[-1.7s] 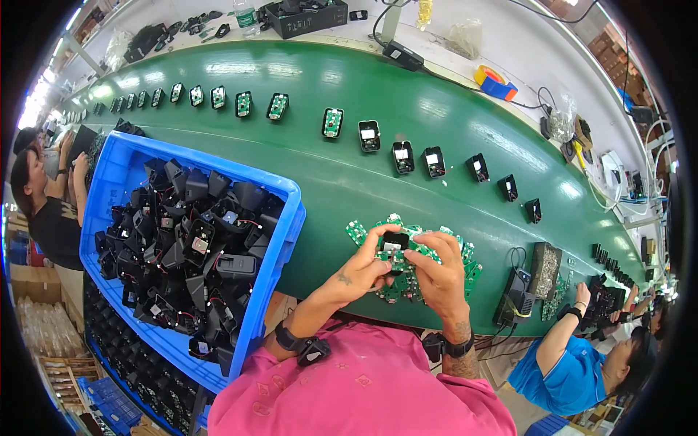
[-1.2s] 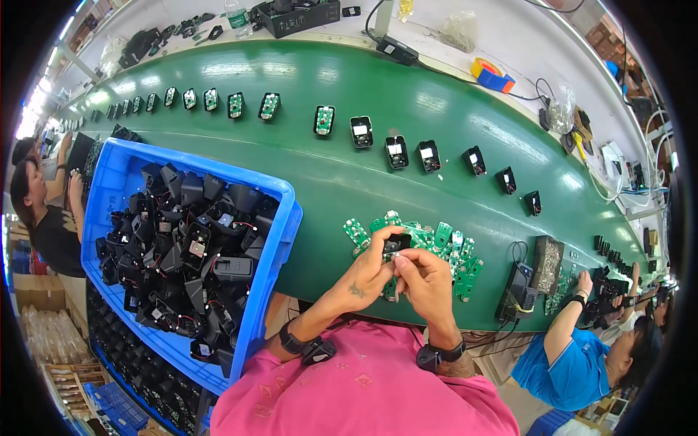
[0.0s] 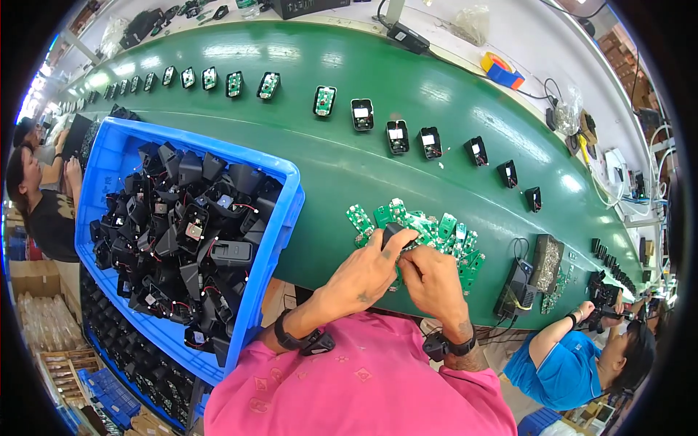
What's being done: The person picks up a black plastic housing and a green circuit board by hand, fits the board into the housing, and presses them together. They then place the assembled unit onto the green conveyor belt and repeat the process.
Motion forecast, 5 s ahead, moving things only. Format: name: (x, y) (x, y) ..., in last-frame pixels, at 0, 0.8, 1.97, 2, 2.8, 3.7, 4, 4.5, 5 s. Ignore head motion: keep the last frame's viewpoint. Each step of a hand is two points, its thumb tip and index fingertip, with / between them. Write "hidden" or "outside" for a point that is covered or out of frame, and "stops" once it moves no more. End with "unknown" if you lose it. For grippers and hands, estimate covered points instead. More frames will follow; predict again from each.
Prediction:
black plastic housing: (397, 237) (404, 243) (420, 244) (417, 244) (417, 222) (448, 128) (436, 128) stops
green circuit board: (409, 247) (404, 252) (419, 248) (417, 247) (417, 221) (448, 127) (436, 126) stops
black plastic housing: (397, 137) (397, 137) (397, 137) (397, 137) (397, 137) (387, 127) (379, 174) (362, 213) (397, 229)
left hand: (387, 267)/(407, 232) (391, 262)/(395, 223) (389, 247)/(399, 216) (388, 244)/(397, 214) (390, 220)/(397, 200) (379, 152)/(357, 107) (371, 205)/(355, 166) (359, 227)/(362, 220) (391, 230)/(389, 223)
right hand: (401, 263)/(405, 260) (394, 253)/(396, 245) (404, 244)/(409, 252) (403, 244)/(408, 251) (407, 233)/(421, 195) (439, 154)/(445, 129) (392, 228)/(391, 204) (408, 205)/(413, 201) (416, 225)/(423, 221)

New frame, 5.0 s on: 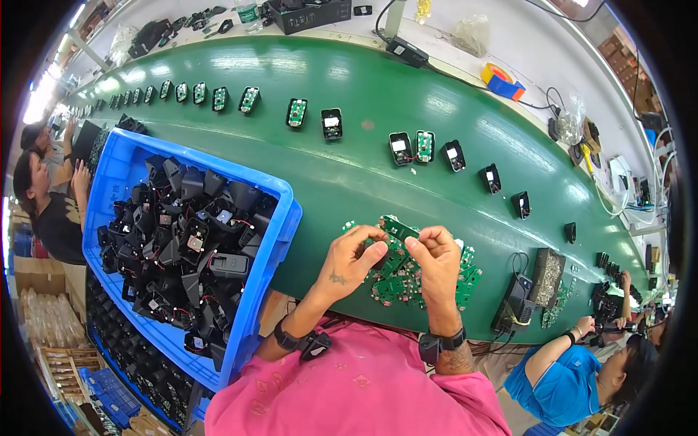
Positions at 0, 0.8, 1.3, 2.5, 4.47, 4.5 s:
black plastic housing: (371, 250) (385, 243) (400, 251) (399, 263) (395, 259) (395, 257)
green circuit board: (399, 230) (384, 258) (398, 262) (395, 276) (400, 273) (399, 272)
left hand: (384, 246)/(383, 239) (379, 261)/(385, 231) (388, 263)/(397, 226) (388, 281)/(396, 240) (399, 275)/(404, 241) (400, 274)/(404, 241)
right hand: (409, 241)/(417, 238) (405, 272)/(404, 266) (406, 257)/(394, 257) (400, 287)/(404, 288) (407, 268)/(408, 280) (407, 268)/(408, 281)

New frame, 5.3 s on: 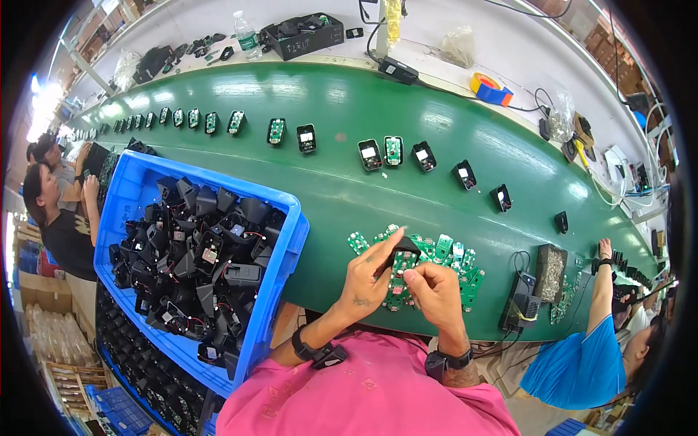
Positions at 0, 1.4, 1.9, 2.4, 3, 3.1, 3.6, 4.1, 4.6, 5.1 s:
black plastic housing: (402, 256) (343, 247) (330, 137) (310, 136) stops
green circuit board: (402, 268) (341, 245) (330, 136) (310, 135) stops
black plastic housing: (370, 155) (370, 155) (370, 155) (345, 201) (336, 254) (331, 254) (338, 257) (349, 254) (361, 252) (372, 251)
green circuit board: hidden hidden hidden hidden hidden hidden (377, 268) (415, 260) (414, 274) (402, 271)
left hand: (391, 267)/(401, 232) (359, 246)/(360, 226) (348, 243)/(344, 234) (338, 236)/(339, 223) (340, 252)/(336, 242) (332, 250)/(330, 243) (337, 254)/(336, 245) (352, 253)/(350, 239) (369, 256)/(364, 239) (381, 257)/(375, 238)
right hand: (407, 272)/(410, 289) (369, 266)/(357, 222) (347, 154)/(340, 119) (364, 217)/(336, 181) (369, 263)/(378, 252) (371, 282)/(377, 255) (387, 268)/(387, 259) (422, 254)/(411, 240) (405, 264)/(402, 273) (409, 260)/(399, 269)

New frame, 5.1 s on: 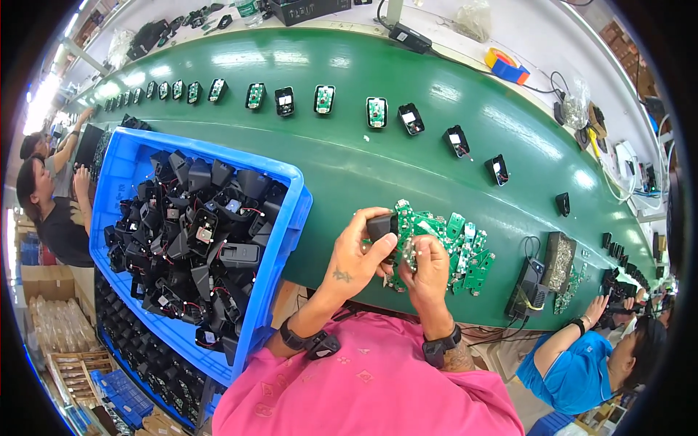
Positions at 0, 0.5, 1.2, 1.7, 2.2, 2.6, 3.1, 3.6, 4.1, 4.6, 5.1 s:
black plastic housing: (382, 229) (389, 234) (387, 232) (396, 242) (396, 241) (398, 247) (387, 233) (394, 241) (408, 233) (412, 227) (398, 233)
green circuit board: (412, 251) (400, 249) (396, 243) (395, 256) (392, 255) (393, 260) (388, 245) (398, 249) (409, 249) (409, 239) (395, 234)
left hand: (392, 236)/(385, 214) (390, 254)/(392, 221) (384, 251)/(383, 210) (390, 264)/(395, 221) (388, 263)/(396, 222) (389, 270)/(396, 229) (387, 256)/(385, 217) (399, 267)/(402, 226) (407, 246)/(414, 215) (394, 235)/(402, 198) (386, 237)/(391, 209)
right hand: (420, 239)/(409, 248) (423, 237)/(425, 227) (402, 258)/(403, 257) (404, 265)/(406, 267) (405, 267)/(408, 268) (406, 269)/(407, 271) (408, 248)/(410, 246) (409, 250)/(408, 254) (415, 247)/(417, 262) (416, 242)/(418, 251) (405, 236)/(409, 236)

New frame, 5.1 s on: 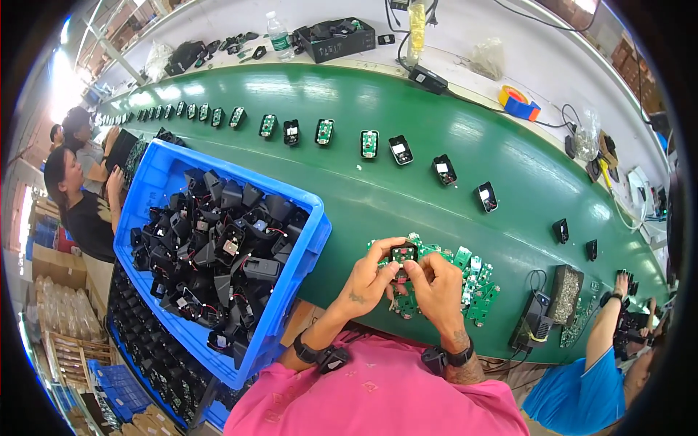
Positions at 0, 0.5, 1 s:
black plastic housing: (402, 259) (404, 266) (428, 270)
green circuit board: (402, 263) (404, 268) (427, 271)
left hand: (394, 265)/(399, 239) (397, 270)/(404, 252) (420, 273)/(429, 255)
right hand: (411, 264)/(415, 265) (413, 270)/(415, 243) (433, 272)/(437, 253)

